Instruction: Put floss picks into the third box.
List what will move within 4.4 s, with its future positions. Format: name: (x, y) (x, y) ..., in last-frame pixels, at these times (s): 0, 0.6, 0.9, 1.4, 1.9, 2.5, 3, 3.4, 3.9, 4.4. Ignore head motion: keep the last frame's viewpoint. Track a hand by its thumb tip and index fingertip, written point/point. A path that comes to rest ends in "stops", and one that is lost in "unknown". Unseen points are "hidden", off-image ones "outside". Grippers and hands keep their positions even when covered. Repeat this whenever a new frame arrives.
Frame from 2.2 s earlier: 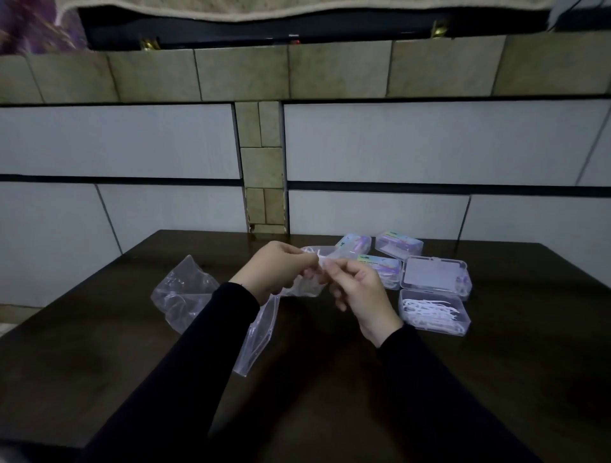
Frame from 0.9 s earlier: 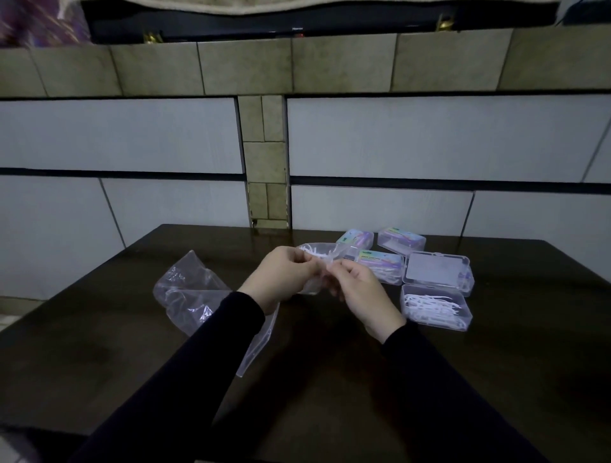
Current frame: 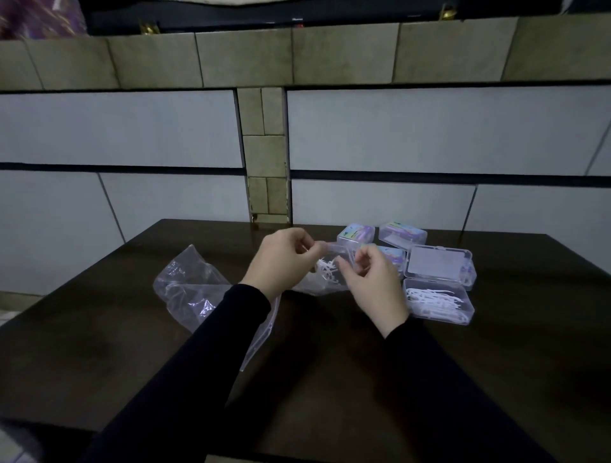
clear plastic floss pick bag: (323, 270) (314, 278) (314, 277) (305, 255) (301, 253) (305, 265) (292, 273) (295, 265) (289, 264) (283, 273)
heap of white floss picks: (326, 270) (311, 277) (310, 276) (305, 253) (303, 257) (306, 266) (291, 272) (296, 266) (297, 269) (292, 281)
left hand: (325, 242)/(317, 253) (271, 248)/(268, 253) (268, 254)/(260, 273) (259, 206)/(258, 206) (264, 193)/(259, 193) (265, 213)/(275, 204) (258, 269)/(275, 239) (259, 250)/(267, 242) (261, 244)/(266, 241) (244, 246)/(253, 244)
right hand: (339, 257)/(351, 266) (351, 255)/(350, 276) (355, 255)/(350, 273) (351, 265)/(346, 287) (345, 267)/(338, 283) (352, 266)/(341, 280) (319, 279)/(319, 259) (308, 283)/(319, 258) (303, 278)/(312, 256) (305, 291)/(318, 289)

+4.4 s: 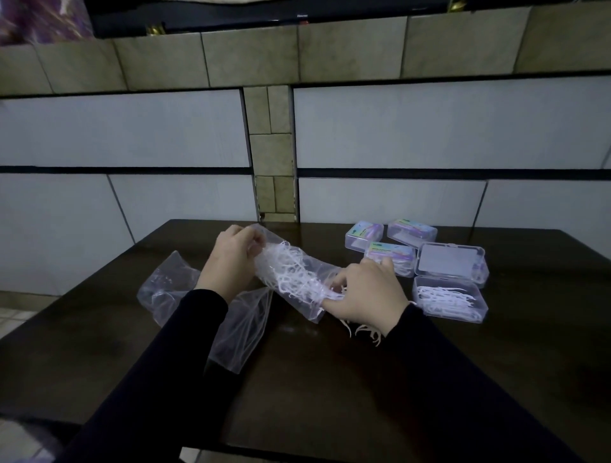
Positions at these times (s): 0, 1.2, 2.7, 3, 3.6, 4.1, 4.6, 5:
clear plastic floss pick bag: (293, 272) (290, 261) (288, 261) (288, 252) (295, 261) (284, 260) (282, 261) (280, 263)
heap of white floss picks: (302, 280) (312, 296) (379, 313) stops
left hand: (254, 245)/(262, 243) (257, 226)/(260, 223) (263, 233)/(267, 227) (256, 225)/(259, 221) (277, 241)/(284, 237) (250, 227)/(255, 221) (259, 227)/(264, 223) (256, 228)/(266, 223)
right hand: (316, 290)/(328, 287) (318, 271)/(328, 276) (302, 263)/(301, 258) (304, 261)/(316, 240) (299, 281)/(303, 264) (310, 279)/(317, 277) (301, 261)/(308, 274) (308, 269)/(295, 265)

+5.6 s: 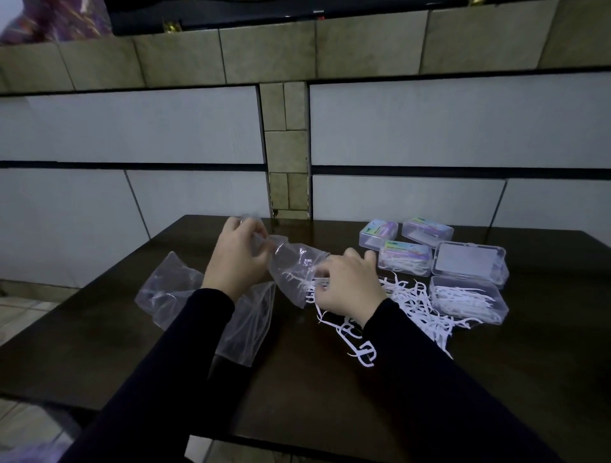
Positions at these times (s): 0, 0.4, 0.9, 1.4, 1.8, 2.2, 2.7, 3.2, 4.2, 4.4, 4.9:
clear plastic floss pick bag: (288, 264) (277, 265) (265, 257) (254, 259) (243, 259) stops
heap of white floss picks: (403, 312) (403, 312) (403, 312) (403, 312) (403, 312) (397, 323) (408, 323) (392, 320) (388, 320) (384, 314) (384, 314)
small bunch of white floss picks: hidden hidden hidden hidden hidden hidden hidden hidden hidden (384, 292) (383, 263)
left hand: (274, 243)/(267, 237) (291, 270)/(300, 252) (261, 248)/(277, 234) (279, 257)/(283, 243) (346, 262)/(346, 259) (378, 294)/(372, 275) (374, 300)/(399, 290) (369, 290)/(379, 282) (373, 275)/(376, 271) (365, 268)/(370, 264) (352, 248)/(353, 245)
right hand: (313, 278)/(311, 272) (307, 282)/(310, 288) (312, 291)/(309, 279) (310, 286)/(308, 291) (347, 271)/(343, 263) (384, 300)/(393, 274) (400, 314)/(453, 315) (384, 306)/(413, 299) (415, 305)/(431, 309) (411, 297)/(420, 298) (424, 270)/(423, 272)

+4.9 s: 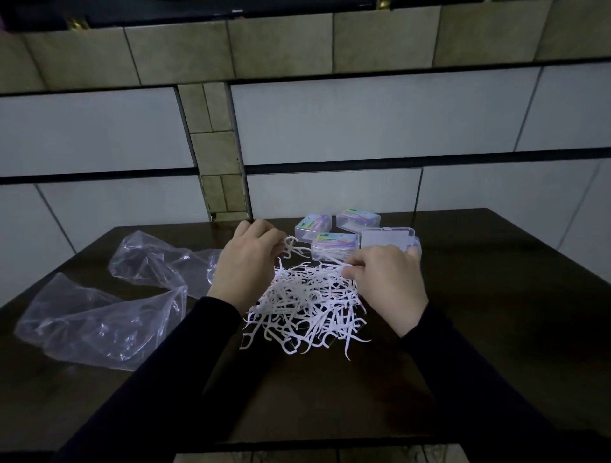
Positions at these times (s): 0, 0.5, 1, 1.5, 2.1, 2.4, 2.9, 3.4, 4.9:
small bunch of white floss picks: (307, 254) (315, 247) (353, 240) (382, 262) (392, 273) (387, 274) (387, 275) (389, 274) hidden
left hand: (277, 243)/(278, 240) (284, 238)/(284, 235) (318, 232)/(318, 240) (363, 249)/(368, 244) (390, 270)/(389, 262) (374, 266)/(373, 266) (376, 264)/(372, 266) (377, 258)/(376, 260) (329, 296)/(323, 280)
right hand: (343, 256)/(344, 258) (341, 253)/(343, 252) (397, 243)/(395, 248) (391, 266)/(391, 258) (399, 267)/(395, 257) (400, 265)/(395, 264) (399, 265)/(394, 265) (402, 265)/(396, 261) (326, 301)/(361, 293)

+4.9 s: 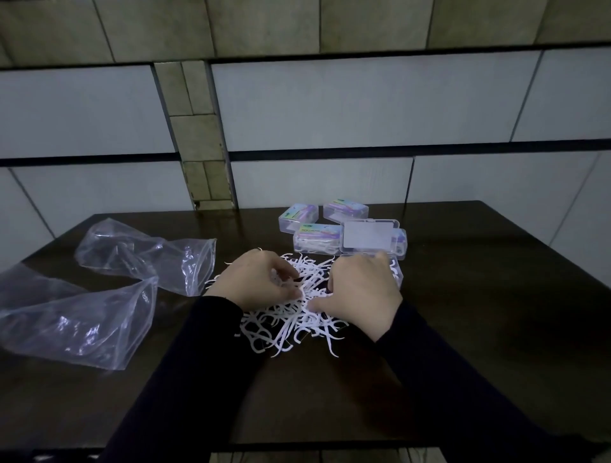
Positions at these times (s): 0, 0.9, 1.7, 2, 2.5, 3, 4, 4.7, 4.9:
small bunch of white floss picks: hidden (310, 270) (305, 257) (304, 239) (352, 244) (364, 260) (378, 265) hidden hidden
left hand: (306, 290)/(302, 274) (293, 265)/(292, 266) (269, 239)/(271, 244) (269, 229)/(272, 233) (323, 232)/(323, 241) (347, 246)/(348, 246) (373, 259)/(368, 253) (370, 274)/(352, 267) (357, 275)/(349, 273)
right hand: (302, 296)/(338, 289) (327, 272)/(330, 273) (341, 254)/(341, 256) (340, 235)/(339, 235) (383, 238)/(382, 237) (376, 260)/(381, 252) (395, 253)/(397, 254) (380, 283)/(383, 239) (382, 285)/(385, 236)

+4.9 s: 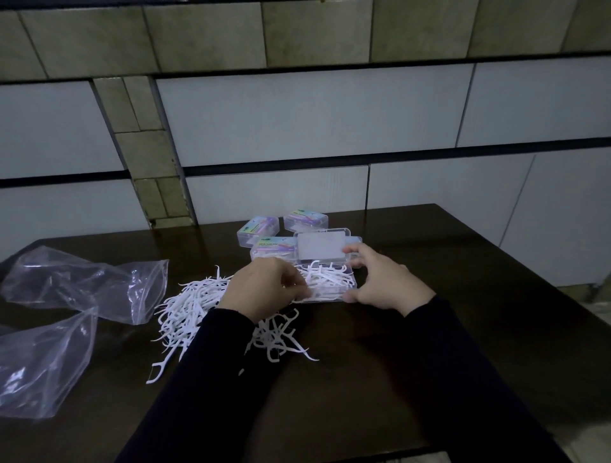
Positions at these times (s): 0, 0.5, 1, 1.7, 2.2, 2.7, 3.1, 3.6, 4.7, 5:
small bunch of white floss picks: hidden hidden hidden hidden hidden hidden hidden (283, 327) (300, 293) (309, 280)
left hand: (313, 288)/(305, 286) (324, 265)/(325, 253) (314, 275)/(316, 268) (344, 276)/(352, 267) (322, 270)/(322, 262) (289, 263)/(293, 264) (281, 323)/(276, 300) (275, 327)/(276, 308) (268, 288)/(272, 289) (273, 264)/(277, 265)
right hand: (339, 295)/(341, 246) (337, 295)/(341, 247) (337, 295)/(341, 248) (333, 295)/(340, 251) (338, 297)/(340, 253) (332, 283)/(337, 238) (282, 358)/(283, 303) (296, 318)/(296, 307) (324, 290)/(323, 289) (333, 272)/(330, 269)

